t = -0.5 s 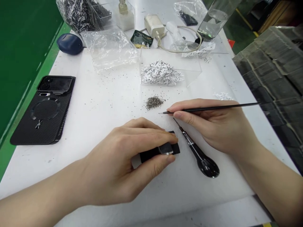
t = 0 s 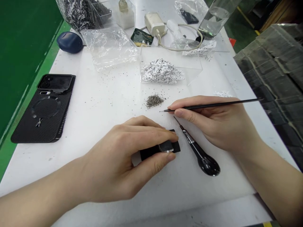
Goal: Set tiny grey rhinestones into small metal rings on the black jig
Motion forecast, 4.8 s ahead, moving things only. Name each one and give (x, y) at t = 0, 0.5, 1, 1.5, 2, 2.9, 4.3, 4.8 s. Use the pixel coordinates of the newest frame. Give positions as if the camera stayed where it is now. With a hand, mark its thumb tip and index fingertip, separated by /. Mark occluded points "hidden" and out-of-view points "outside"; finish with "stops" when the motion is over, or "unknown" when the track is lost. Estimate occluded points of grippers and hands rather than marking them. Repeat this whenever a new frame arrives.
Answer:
long black tweezers: (211, 105) (210, 107) (212, 107) hidden hidden hidden hidden (255, 150)
left hand: (171, 154)/(183, 142) (171, 153)/(184, 142) (172, 153)/(182, 141) (174, 156)/(188, 158) (174, 156)/(183, 163) (173, 157)/(176, 161) (173, 156)/(180, 160) (174, 157)/(182, 162)
right hand: (173, 111)/(170, 109) (172, 112)/(169, 110) (173, 110)/(171, 108) (200, 158)/(196, 179) (190, 155)/(191, 169) (191, 154)/(191, 163) (190, 163)/(191, 159) (190, 160)/(193, 157)

